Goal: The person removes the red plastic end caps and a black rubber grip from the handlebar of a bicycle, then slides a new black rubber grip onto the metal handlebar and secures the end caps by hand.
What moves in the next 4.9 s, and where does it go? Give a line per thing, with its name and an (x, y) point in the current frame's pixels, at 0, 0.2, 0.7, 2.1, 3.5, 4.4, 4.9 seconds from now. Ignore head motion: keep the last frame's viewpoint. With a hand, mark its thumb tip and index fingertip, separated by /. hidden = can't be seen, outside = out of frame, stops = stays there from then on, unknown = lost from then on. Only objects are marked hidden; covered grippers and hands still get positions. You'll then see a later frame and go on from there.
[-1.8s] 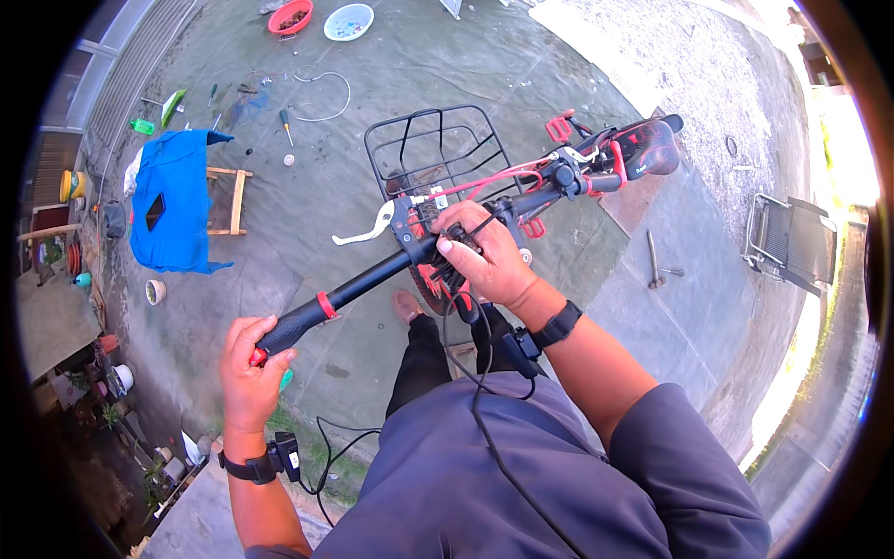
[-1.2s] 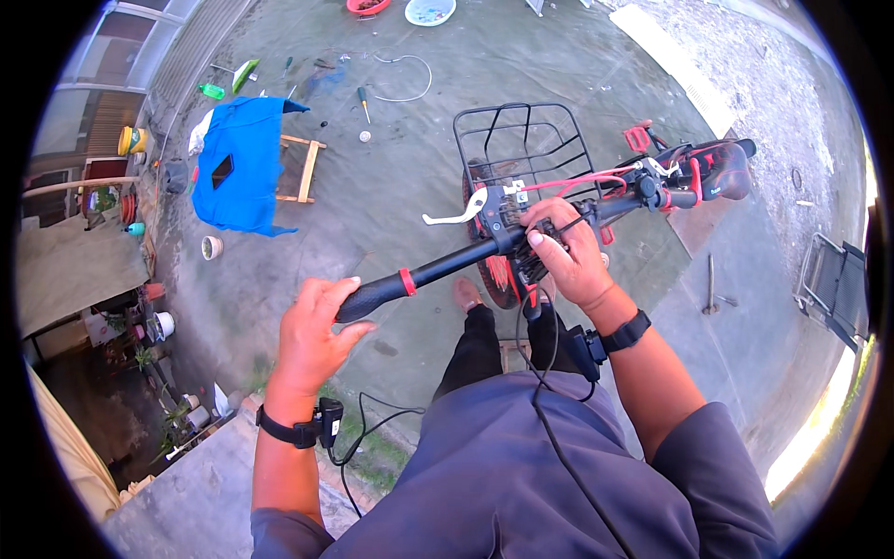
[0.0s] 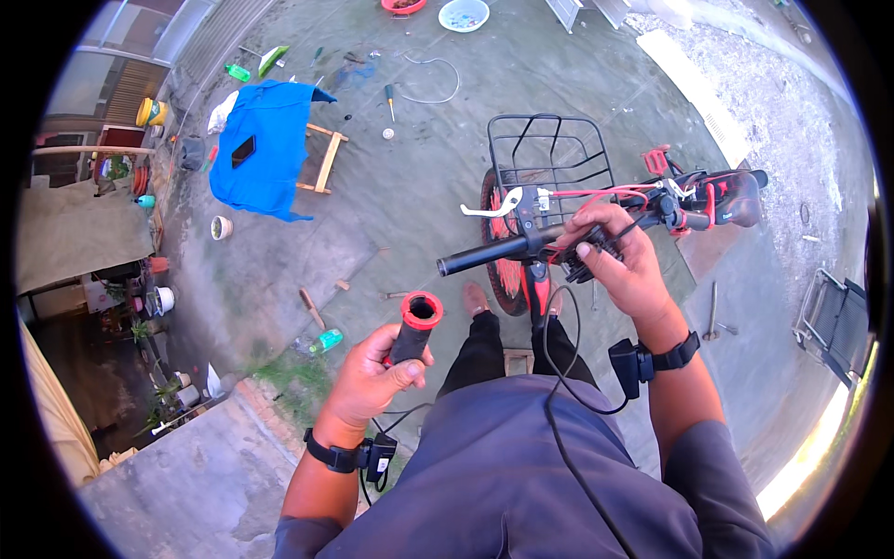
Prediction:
black rubber grip with red collar: (415, 330) (453, 331) (517, 347) (544, 372) (535, 370) (530, 375) (522, 368)
red horn-shaped end cap: hidden hidden (457, 366) (481, 373) (491, 375) (494, 377) (490, 361)
black hex key set: (599, 243) (590, 278) (571, 341) (580, 365) (569, 364) (561, 365) (550, 366)
left hand: (421, 363)/(422, 338) (458, 369)/(461, 339) (509, 384)/(494, 326) (496, 393)/(501, 337) (509, 391)/(513, 355) (517, 402)/(509, 352) (510, 380)/(501, 342)
right hand: (580, 249)/(575, 229) (559, 300)/(556, 271) (539, 372)/(528, 335) (568, 396)/(553, 367) (554, 393)/(545, 362) (546, 398)/(538, 368) (536, 390)/(529, 359)

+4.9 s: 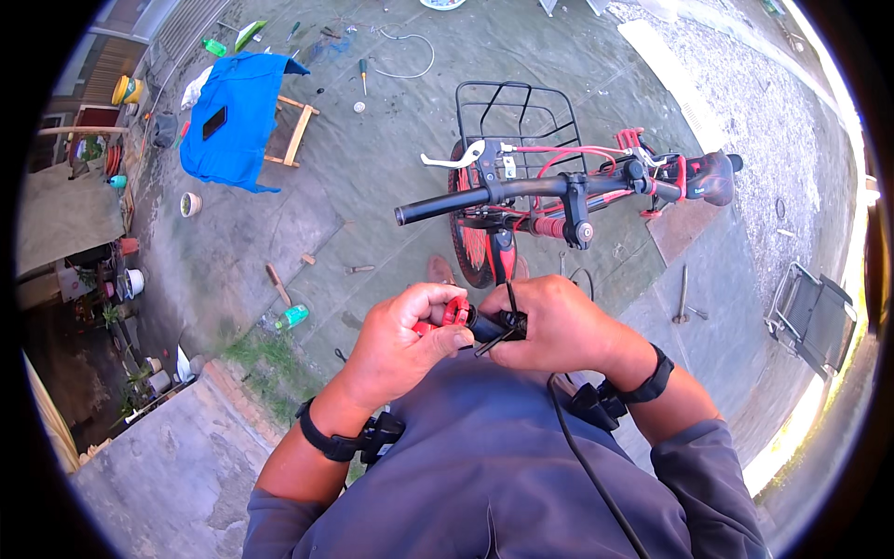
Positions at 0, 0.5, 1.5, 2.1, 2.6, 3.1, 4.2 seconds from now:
black rubber grip with red collar: (483, 324) (484, 331) (477, 331) (470, 338) (450, 315) (437, 283) (453, 325)
red horn-shaped end cap: (448, 316) (449, 324) (446, 322) (439, 329) (424, 287) (399, 307) (404, 317)
black hex key set: (513, 323) (513, 323) (508, 319) (498, 325) (491, 315) (471, 301) (500, 315)
left hand: (470, 335)/(461, 297) (463, 344)/(460, 307) (460, 340)/(463, 297) (456, 344)/(461, 308) (423, 287)/(436, 277) (435, 303)/(434, 286) (428, 330)/(430, 296)
right hand: (499, 349)/(491, 316) (502, 350)/(493, 320) (491, 360)/(484, 330) (481, 365)/(475, 337) (466, 347)/(455, 322) (437, 323)/(441, 294) (487, 347)/(474, 318)

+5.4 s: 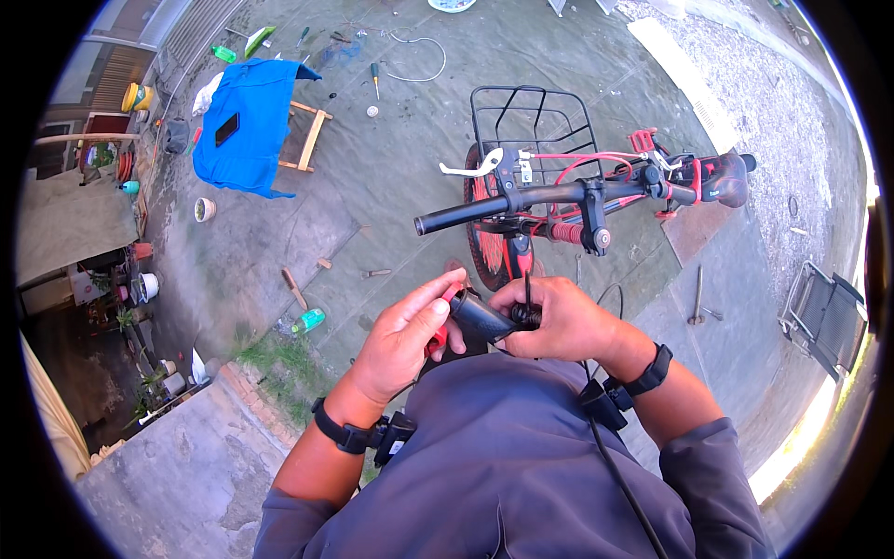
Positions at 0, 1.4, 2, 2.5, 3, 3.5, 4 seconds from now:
black rubber grip with red collar: (481, 316) (482, 286) (465, 303) (429, 291) (376, 247) stops
red horn-shaped end cap: (437, 340) (444, 330) hidden hidden hidden hidden (345, 290)
black hex key set: (525, 314) (518, 290) (550, 275) (525, 275) (560, 213) (544, 214) (538, 217)
left hand: (442, 301)/(462, 278) (482, 332)/(480, 302) (445, 332)/(451, 298) (402, 307)/(409, 281) (355, 263)/(363, 243) (358, 254)/(362, 237) (362, 249)/(366, 235)
right hand: (507, 344)/(497, 315) (491, 308)/(485, 275) (513, 298)/(506, 260) (497, 290)/(492, 251) (528, 225)/(531, 181) (517, 232)/(519, 184) (516, 240)/(517, 185)

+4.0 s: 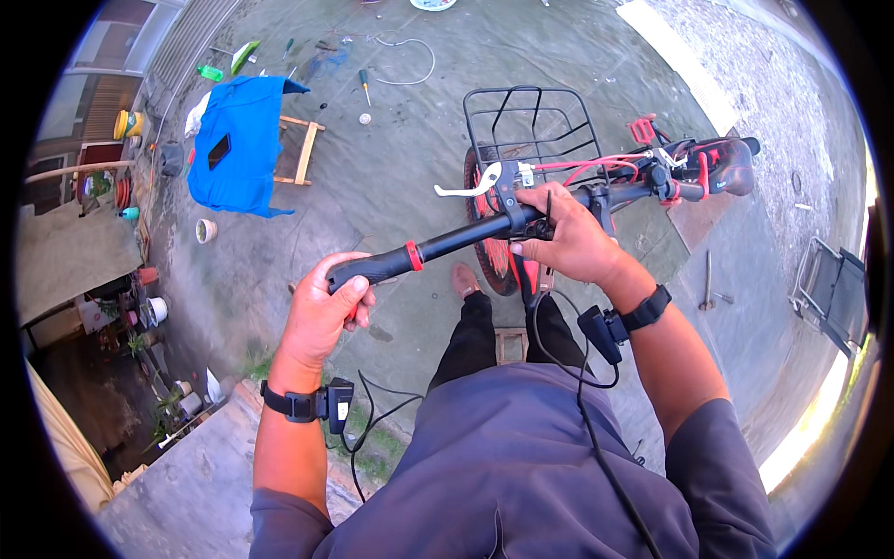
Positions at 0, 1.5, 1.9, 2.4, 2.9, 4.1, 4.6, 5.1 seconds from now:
black rubber grip with red collar: (374, 268) (455, 270) (458, 268) (457, 268) (460, 266) stops
red horn-shaped end cap: (349, 320) hidden hidden hidden hidden (415, 338) (417, 312) (420, 310)
left hand: (362, 278)/(365, 261) (421, 309)/(413, 280) (423, 310)/(413, 280) (434, 301)/(424, 275) (432, 291)/(428, 278) (417, 331)/(416, 301) (426, 315)/(409, 278) (420, 303)/(406, 270)
right hand: (520, 254)/(518, 195) (520, 271)/(509, 221) (525, 268)/(511, 223) (525, 267)/(512, 222) stops

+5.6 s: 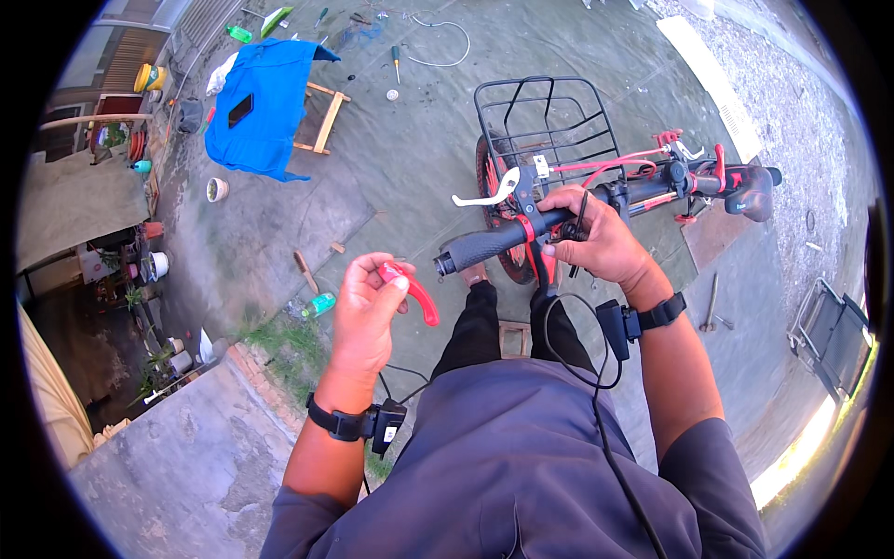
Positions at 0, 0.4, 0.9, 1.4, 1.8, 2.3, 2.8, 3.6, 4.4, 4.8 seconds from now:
red horn-shaped end cap: (413, 289) (400, 260) (427, 253) (423, 249) (419, 250) (426, 242) (428, 240) (435, 240) (414, 249) (409, 251)
left hand: (398, 281)/(388, 252) (375, 267)/(399, 254) (406, 282)/(409, 267) (428, 284)/(411, 247) (430, 286)/(412, 246) (442, 279)/(425, 243) (443, 275)/(429, 246) (442, 272)/(437, 242) (404, 250)/(420, 243) (400, 253)/(414, 245)

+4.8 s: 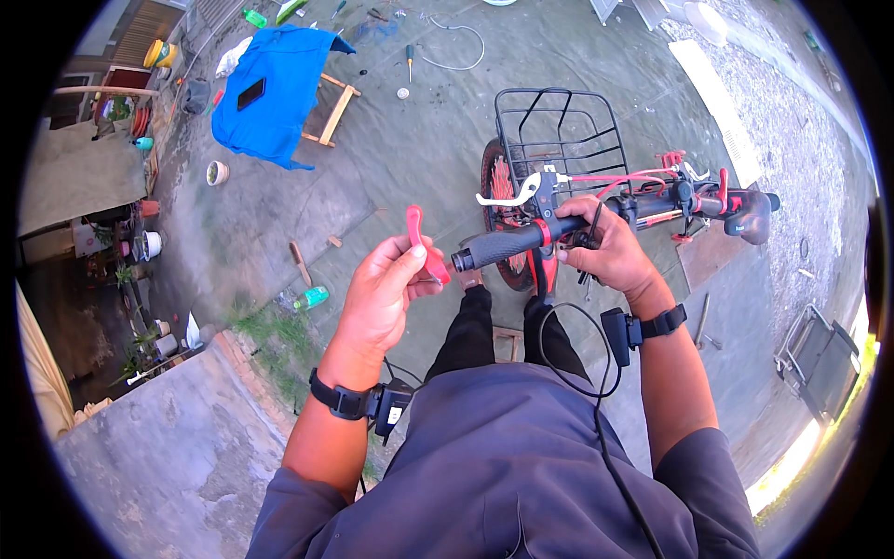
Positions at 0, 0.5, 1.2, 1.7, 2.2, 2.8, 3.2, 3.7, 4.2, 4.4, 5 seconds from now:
black rubber grip with red collar: (503, 245) (503, 245) (503, 244) (451, 266) (418, 281) (414, 282) (416, 283) (414, 281) (413, 284) (403, 279) (438, 308)
red horn-shaped end cap: (423, 246) (413, 254) (446, 244) (392, 269) (358, 285) (355, 288) (357, 290) (355, 289) (355, 291) (350, 286) (366, 312)
left hand: (415, 247)/(428, 241) (423, 255)/(426, 245) (479, 263)/(470, 245) (426, 282)/(419, 267) (391, 299)/(386, 280) (387, 300)/(381, 281) (388, 303)/(383, 285) (387, 301)/(381, 283) (387, 303)/(383, 285) (374, 295)/(371, 280) (406, 329)/(399, 297)

